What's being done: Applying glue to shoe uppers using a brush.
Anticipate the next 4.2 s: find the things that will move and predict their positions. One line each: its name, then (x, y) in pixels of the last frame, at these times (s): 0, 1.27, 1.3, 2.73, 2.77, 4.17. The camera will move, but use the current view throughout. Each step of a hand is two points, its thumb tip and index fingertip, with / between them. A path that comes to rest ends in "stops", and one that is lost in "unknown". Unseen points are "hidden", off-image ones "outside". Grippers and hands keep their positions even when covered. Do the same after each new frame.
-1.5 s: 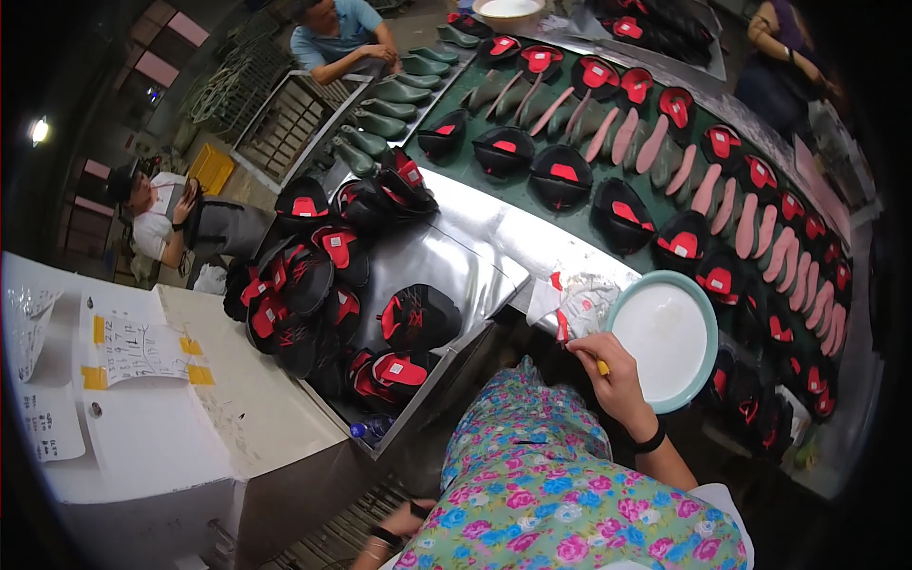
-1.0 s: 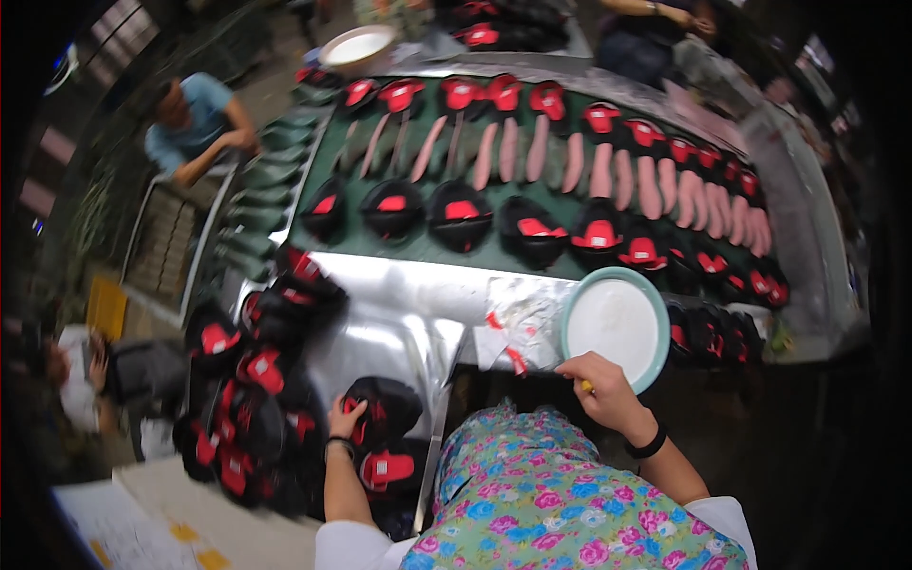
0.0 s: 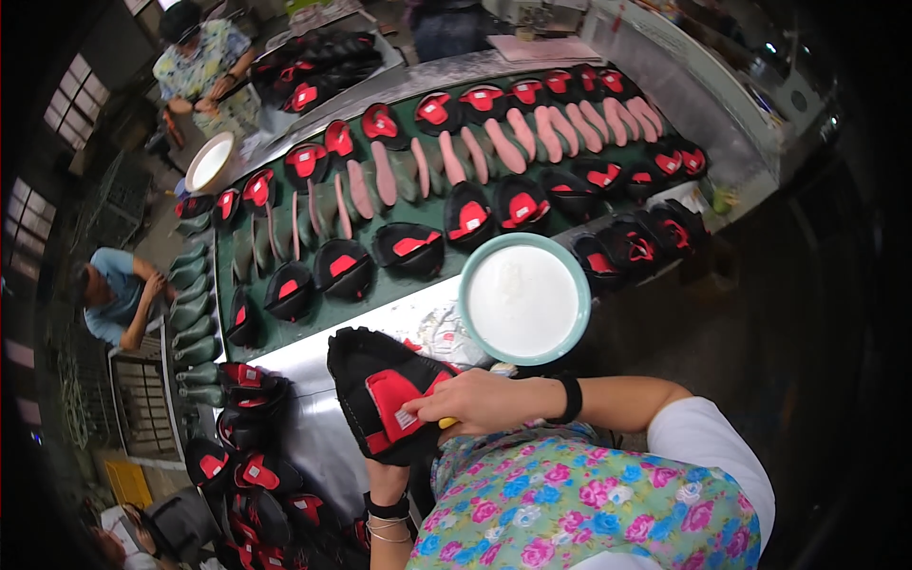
yellow-handled glue brush: (450, 420) (556, 319) (555, 319) (561, 318) (561, 320) (559, 285)
black and red shoe upper: (390, 396) (499, 417) (496, 416) (494, 340) (491, 341) (459, 357)
left hand: (413, 435)/(388, 405) (485, 475)/(480, 449) (484, 475)/(479, 449) (452, 367)/(447, 348) (448, 367)/(443, 349) (419, 382)/(410, 365)
right hand: (448, 439)/(427, 424) (555, 321)/(555, 316) (555, 321)/(555, 316) (561, 315)/(566, 314) (560, 318)/(566, 318) (562, 289)/(563, 283)

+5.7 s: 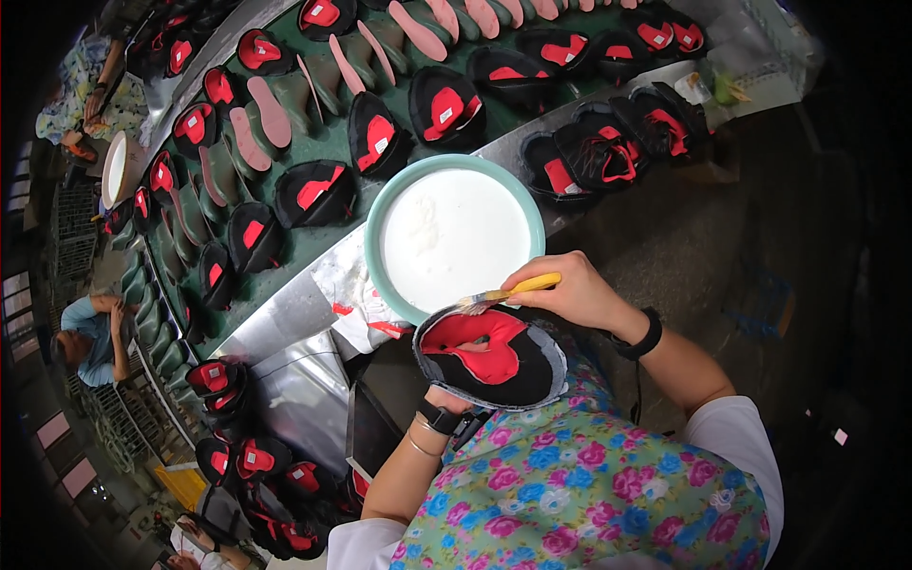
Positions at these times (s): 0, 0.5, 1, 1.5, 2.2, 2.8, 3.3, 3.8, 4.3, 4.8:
yellow-handled glue brush: (513, 289) (513, 293) (519, 298) (672, 283) (724, 311) (708, 272) (689, 236) (577, 297) (520, 312) (501, 338)
black and red shoe upper: (489, 356) (459, 371) (443, 396) (581, 268) (623, 142) stops
black and red shoe upper: hidden hidden hidden hidden hidden hidden (380, 515) (379, 433) (318, 396) (320, 395)
left hand: (468, 334)/(496, 318) (443, 349)/(447, 335) (404, 378)/(412, 357) (513, 285)/(518, 255) (610, 179)/(570, 165) (637, 226)/(620, 202) (387, 433)/(374, 421) (365, 427)/(353, 425) (317, 426)/(318, 425) (311, 423)/(312, 421)
right hand: (517, 303)/(513, 287) (503, 293)/(512, 285) (526, 275)/(532, 286) (690, 268)/(678, 278) (735, 302)/(729, 308) (719, 257)/(715, 264) (691, 211)/(682, 213) (563, 283)/(555, 280) (509, 310)/(504, 304) (496, 336)/(489, 328)

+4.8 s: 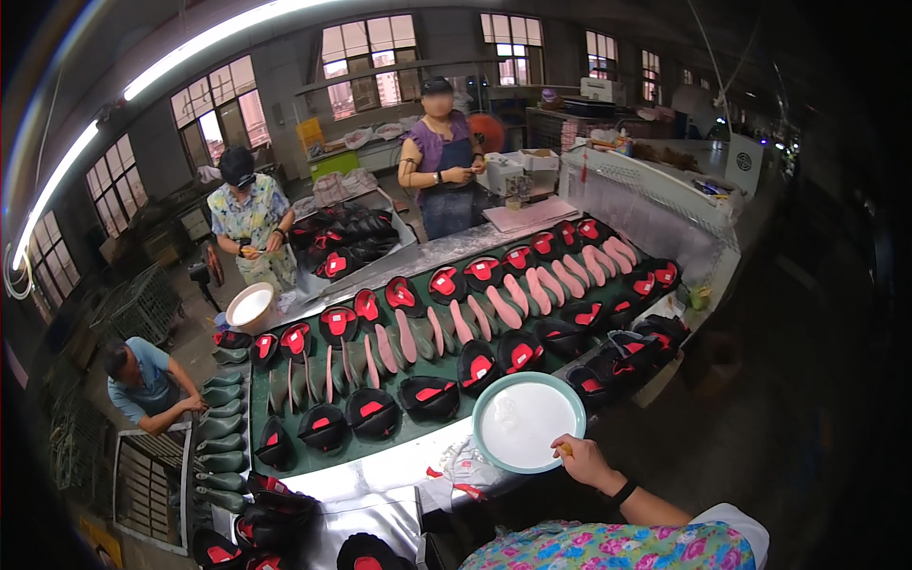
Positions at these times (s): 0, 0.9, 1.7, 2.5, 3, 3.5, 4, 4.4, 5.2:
yellow-handled glue brush: (564, 450) (521, 488) (525, 480) (548, 488) (613, 431) (573, 432) (562, 433) (555, 416) (571, 423)
black and red shoe upper: (368, 556) (505, 454) (514, 427) (496, 452) (500, 538) outside (513, 543) (523, 479) (517, 443)
left hand: outside (472, 466)/(470, 458) (506, 443)/(499, 428) (474, 477)/(439, 457) (464, 535)/(447, 520) outside/(445, 563) (488, 560)/(475, 543) (504, 501)/(498, 490) (498, 471)/(492, 461)
right hand: (561, 449)/(556, 445) (499, 497)/(497, 469) (520, 483)/(513, 470) (534, 498)/(530, 481) (610, 410)/(612, 423) (570, 432)/(573, 428) (560, 436)/(561, 430) (556, 419)/(555, 412) (566, 420)/(575, 421)

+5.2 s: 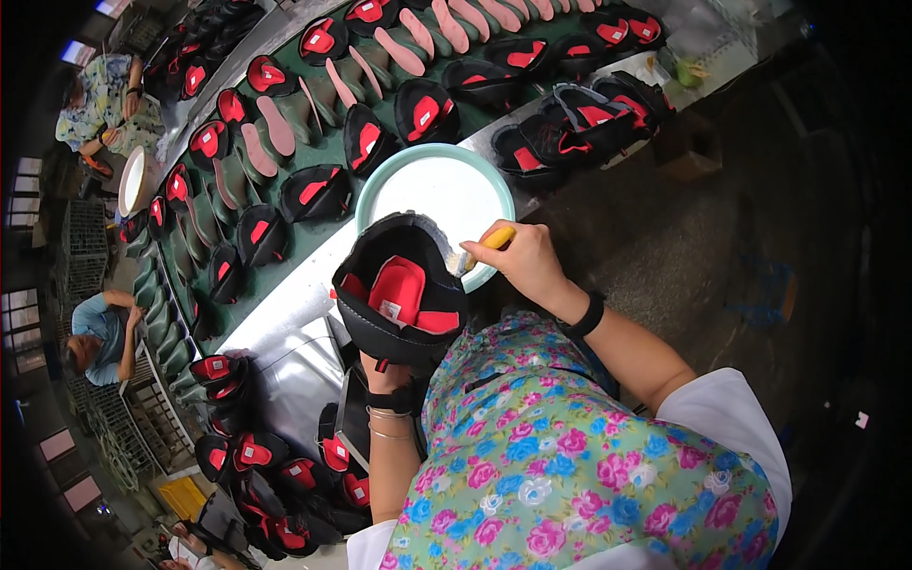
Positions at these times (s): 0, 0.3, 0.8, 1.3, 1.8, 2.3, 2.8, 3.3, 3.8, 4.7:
yellow-handled glue brush: (480, 249) (488, 269) (483, 253) (481, 224) (488, 225) (442, 235) (494, 235) (463, 244) (611, 228) (739, 240)
black and red shoe upper: (399, 289) (387, 291) (381, 295) (409, 364) (452, 336) (475, 313) (464, 316) (437, 331) (475, 288) (644, 106)
left hand: (388, 320)/(382, 300) (382, 322)/(371, 303) (369, 325)/(369, 306) (373, 369)/(380, 349) (428, 327)/(442, 316) (449, 298)/(473, 280) (433, 304)/(451, 298) (397, 323)/(419, 311) (440, 304)/(457, 289) (658, 130)/(648, 118)
right hand: (470, 248)/(488, 244) (480, 261)/(494, 267) (481, 254)/(487, 245) (476, 229)/(476, 221) (489, 230)/(487, 223) (449, 244)/(445, 235) (487, 235)/(497, 230) (454, 231)/(472, 234) (623, 214)/(620, 220) (749, 236)/(744, 239)

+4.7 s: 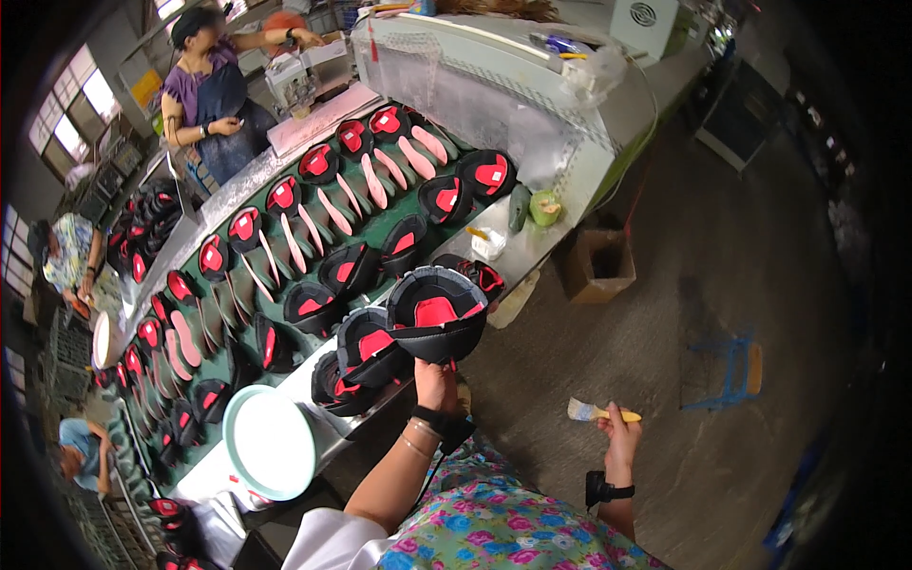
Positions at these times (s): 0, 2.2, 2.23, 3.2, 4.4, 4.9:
yellow-handled glue brush: (601, 413) (596, 269) (597, 268) (570, 255) (364, 433) (299, 421)
black and red shoe upper: (436, 313) (427, 298) (429, 295) (437, 292) stops
left hand: (442, 344)/(437, 328) (443, 311)/(443, 312) (446, 312)/(445, 311) (478, 332)/(472, 330) (324, 542)/(325, 534) (210, 540)/(213, 534)
right hand: (615, 405)/(611, 408) (595, 255)/(596, 260) (596, 255)/(597, 260) (566, 243)/(568, 245) (338, 436)/(328, 437) (292, 438)/(283, 433)

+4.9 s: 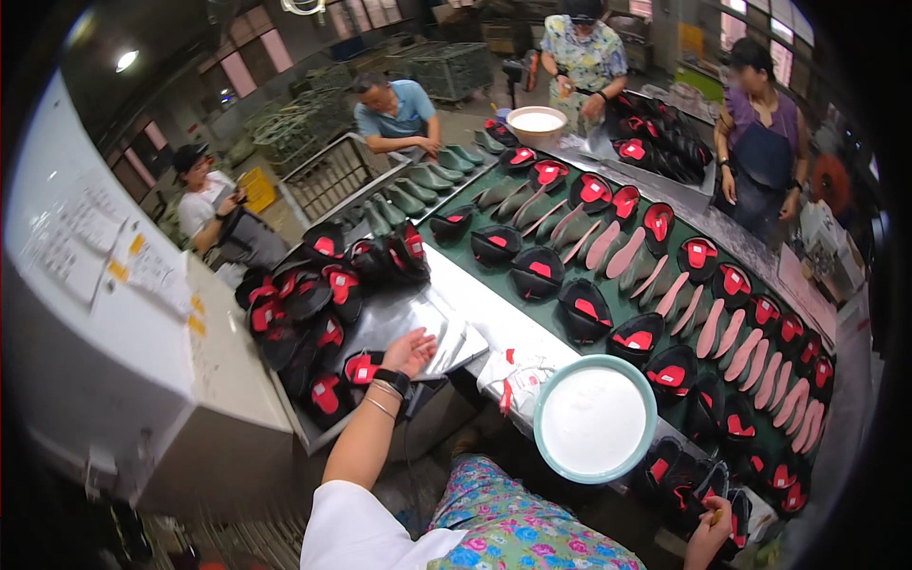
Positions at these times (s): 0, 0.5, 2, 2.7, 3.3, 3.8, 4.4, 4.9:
yellow-handled glue brush: (711, 516) hidden (635, 488) (636, 450) (605, 428) (491, 390) (471, 396) (463, 415)
bunch of black and red shoe uppers: (390, 259) (390, 274) (402, 312) (391, 292) stops
black and red shoe upper: hidden hidden hidden hidden (347, 330) (404, 314) (475, 324) (490, 337)
left hand: (418, 333)/(425, 333) (406, 289)/(391, 309) (423, 323)/(421, 326) (370, 276)/(383, 275) (365, 339)/(366, 338) (388, 360)/(401, 354) (431, 353)/(443, 319) (469, 348)/(472, 317)
right hand: (682, 504)/(683, 491) (634, 407)/(634, 396) (688, 418)/(687, 408) (631, 448)/(629, 441) (600, 424)/(599, 409) (485, 385)/(481, 362) (468, 393)/(462, 377) (460, 407)/(463, 378)

